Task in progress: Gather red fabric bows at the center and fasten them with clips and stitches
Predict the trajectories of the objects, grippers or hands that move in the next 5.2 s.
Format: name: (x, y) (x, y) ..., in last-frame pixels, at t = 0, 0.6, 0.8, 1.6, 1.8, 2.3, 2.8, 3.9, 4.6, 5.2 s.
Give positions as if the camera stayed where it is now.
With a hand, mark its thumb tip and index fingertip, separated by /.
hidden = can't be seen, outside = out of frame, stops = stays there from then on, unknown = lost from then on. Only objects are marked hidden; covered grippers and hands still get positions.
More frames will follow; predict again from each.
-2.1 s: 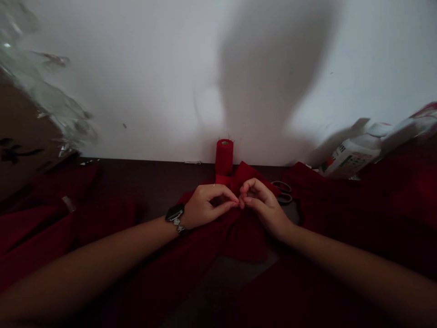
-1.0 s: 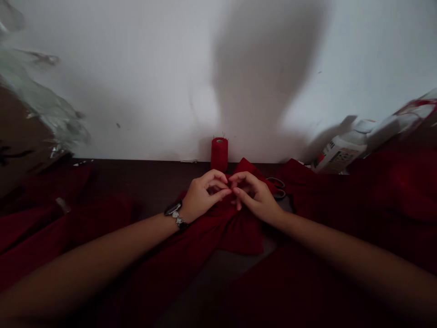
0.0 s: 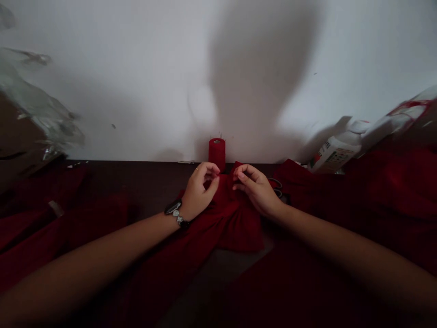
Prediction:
sewing needle with red thread: (234, 176) (233, 186) (234, 186) (232, 186) (230, 184) (230, 185) (228, 177) (226, 176) (228, 179) (229, 183)
left hand: (217, 178)/(220, 173) (221, 190)/(234, 174) (222, 189)/(233, 173) (226, 189)/(228, 186) (224, 183)/(226, 182) (225, 184)/(227, 185) (227, 182)/(226, 171) (224, 181)/(231, 165) (233, 187)/(227, 175) (227, 183)/(225, 183)
right hand: (237, 174)/(238, 177) (235, 193)/(232, 180) (237, 191)/(235, 176) (235, 187)/(231, 182) (234, 187)/(232, 184) (233, 185)/(232, 189) (230, 178)/(232, 182) stops

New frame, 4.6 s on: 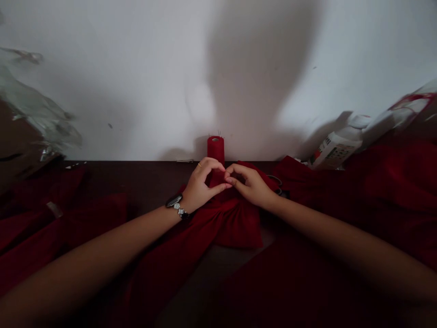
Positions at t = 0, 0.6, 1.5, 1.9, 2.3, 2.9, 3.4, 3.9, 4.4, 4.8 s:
left hand: (231, 185)/(225, 174) (226, 181)/(224, 181) (226, 181)/(224, 185) stops

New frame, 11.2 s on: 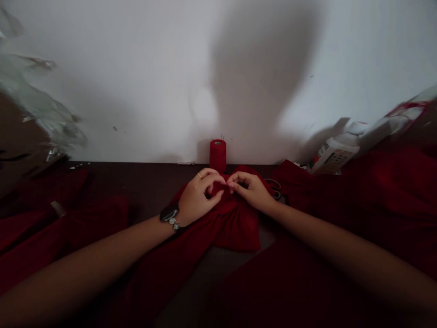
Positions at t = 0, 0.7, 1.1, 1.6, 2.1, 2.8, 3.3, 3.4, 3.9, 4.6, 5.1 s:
left hand: (221, 189)/(225, 185) (227, 188)/(227, 190) (226, 186)/(226, 188) (224, 184)/(225, 184) (227, 189)/(227, 187) (229, 183)/(228, 185) (229, 183)/(229, 187) (229, 183)/(228, 187) (226, 182)/(228, 181) (224, 185)/(223, 186) (222, 189)/(224, 176)

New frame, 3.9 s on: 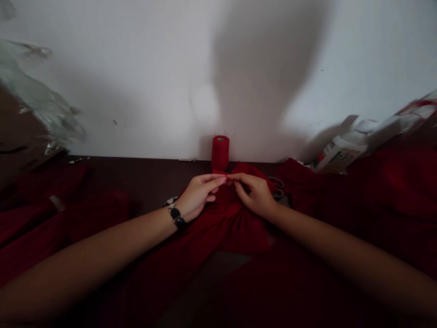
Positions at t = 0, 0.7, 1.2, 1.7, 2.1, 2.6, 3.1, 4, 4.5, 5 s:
left hand: (229, 180)/(230, 178) (227, 182)/(225, 183) (224, 187)/(226, 173) (224, 183)/(227, 183) (223, 187)/(229, 189) (225, 187)/(230, 188) (224, 187)/(229, 189) (228, 188)/(232, 187) (231, 180)/(230, 182) (231, 180)/(232, 183)
right hand: (236, 185)/(225, 180) (232, 183)/(231, 184) (234, 181)/(232, 183) (235, 178)/(231, 176) (235, 179)/(228, 179) (232, 182)/(228, 182) (234, 179)/(229, 180) (233, 179)/(232, 182) stops

